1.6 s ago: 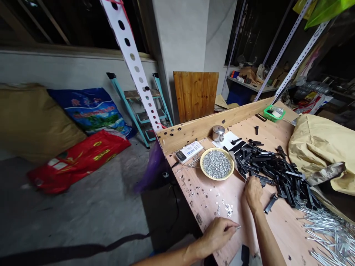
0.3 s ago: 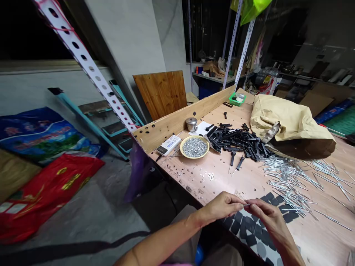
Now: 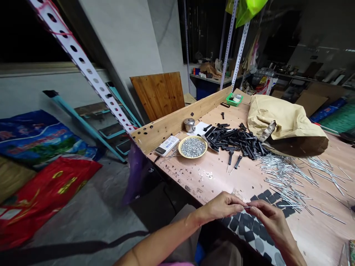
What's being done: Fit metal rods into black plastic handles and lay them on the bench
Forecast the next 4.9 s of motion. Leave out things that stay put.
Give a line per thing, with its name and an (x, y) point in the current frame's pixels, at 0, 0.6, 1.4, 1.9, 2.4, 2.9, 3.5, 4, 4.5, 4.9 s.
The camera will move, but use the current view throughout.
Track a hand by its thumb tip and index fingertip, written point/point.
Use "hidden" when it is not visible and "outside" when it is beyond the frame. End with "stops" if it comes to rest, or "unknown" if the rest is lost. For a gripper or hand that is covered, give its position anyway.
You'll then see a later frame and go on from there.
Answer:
black plastic handle with metal rod: hidden hidden hidden hidden hidden hidden hidden hidden (245, 219) (289, 219)
left hand: (247, 209)/(249, 209) (242, 210)/(246, 212) (245, 209)/(250, 208) (244, 213)/(250, 213) (243, 211)/(247, 210) (241, 207)/(244, 210) (244, 205)/(249, 205) (245, 203)/(249, 204) (254, 199)/(252, 201) (238, 195)/(237, 186)
right hand: (249, 208)/(247, 208) (251, 212)/(246, 211) (251, 209)/(248, 208) (250, 215)/(247, 213) (249, 210)/(246, 211) (250, 208)/(246, 209) (253, 196)/(251, 216) (253, 199)/(251, 208) (248, 207)/(241, 204) (278, 204)/(275, 205)

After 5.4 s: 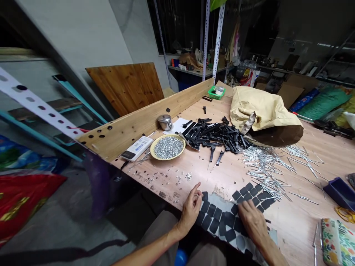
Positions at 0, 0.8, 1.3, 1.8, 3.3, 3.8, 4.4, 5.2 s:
black plastic handle with metal rod: (262, 207) (251, 205) outside hidden hidden hidden hidden hidden
left hand: (200, 195)/(200, 184) (201, 194)/(200, 183) (200, 196)/(199, 184) (202, 195)/(202, 183) (178, 172)/(181, 173) (186, 170)/(192, 173) (192, 179)/(198, 174) (201, 199)/(205, 201)
right hand: (249, 200)/(245, 205) (246, 199)/(245, 204) (279, 265)/outside (258, 241)/(252, 235) (194, 169)/(190, 172) (189, 166)/(194, 165) (196, 179)/(195, 177) (201, 199)/(202, 202)

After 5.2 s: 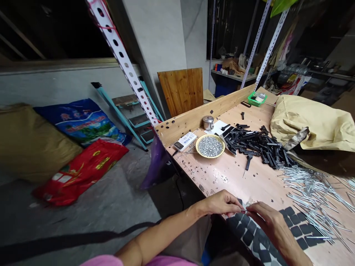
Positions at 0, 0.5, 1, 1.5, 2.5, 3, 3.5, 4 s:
black plastic handle with metal rod: hidden hidden hidden (248, 225) (283, 236) (299, 241) hidden hidden
left hand: (244, 211)/(245, 214) (243, 209)/(249, 212) (247, 211)/(252, 215) (258, 203)/(252, 198) (257, 201)/(250, 190) (259, 205)/(251, 193) (248, 197)/(244, 187) (231, 179)/(235, 174)
right hand: (248, 212)/(245, 214) (251, 210)/(247, 211) (252, 203)/(254, 221) (251, 210)/(245, 206) (294, 229)/(287, 231) (292, 232)/(288, 239) unknown

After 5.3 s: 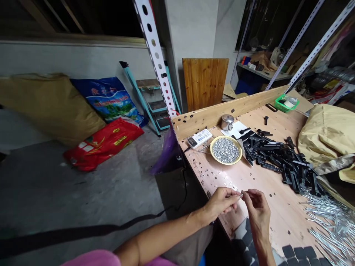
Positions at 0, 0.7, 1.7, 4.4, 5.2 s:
left hand: (244, 196)/(242, 197) (261, 232)/(261, 229) (283, 248)/(280, 249) (260, 215)/(258, 199) (262, 207)/(266, 202)
right hand: (244, 193)/(248, 193) (264, 233)/(260, 226) (294, 246)/(277, 253) (305, 261)/(298, 251) (285, 204)/(291, 200)

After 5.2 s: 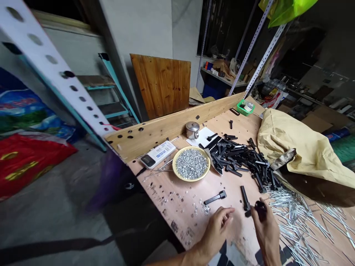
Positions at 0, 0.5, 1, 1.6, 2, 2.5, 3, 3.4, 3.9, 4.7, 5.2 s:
bunch of black plastic handles: (261, 211) (224, 217) (218, 192) (220, 187) (225, 204) (224, 205) (231, 210) (248, 237) (246, 232) (255, 245) (253, 242)
black plastic handle: (245, 199) (244, 192) hidden hidden hidden hidden hidden hidden hidden hidden hidden
black plastic handle: hidden hidden (236, 174) (244, 184) hidden hidden hidden hidden hidden hidden hidden
left hand: (232, 218)/(236, 210) (232, 224)/(230, 220) (222, 199)/(223, 193) (219, 196)/(221, 193) (240, 217)/(234, 205) (237, 219)/(229, 213) (246, 226)/(240, 217) (264, 265)/(256, 247) (255, 253)/(251, 236) outside/(262, 246) (259, 265)/(259, 243)
right hand: (251, 206)/(256, 199) (246, 187)/(246, 180) (237, 202)/(234, 196) (242, 187)/(240, 185) (231, 224)/(227, 214) (243, 174)/(237, 170) (241, 220)/(235, 211) (278, 228)/(271, 231) (306, 262)/(308, 254) (275, 222)/(270, 227) (305, 255)/(305, 247)

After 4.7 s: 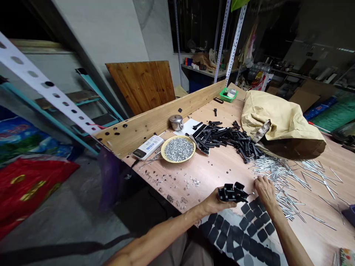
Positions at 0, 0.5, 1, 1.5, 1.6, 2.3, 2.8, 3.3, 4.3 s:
bunch of black plastic handles: (232, 194) (234, 194) (236, 196) (234, 196) (236, 195) (240, 194) (241, 196) (244, 194) (241, 189)
left hand: (239, 205)/(239, 194) (238, 208)/(239, 194) (239, 211)/(241, 196) (242, 206)/(242, 195) (242, 206)/(242, 194) (240, 206)/(245, 193) (242, 206)/(244, 195) (247, 203)/(246, 193) (240, 202)/(247, 191)
right hand: (258, 181)/(254, 186) (262, 186)/(266, 183) (260, 192)/(262, 190) (270, 193)/(269, 197) (269, 194)/(268, 198) (261, 189)/(267, 186) (254, 193)/(254, 186) (267, 189)/(263, 194) (258, 189)/(260, 186)

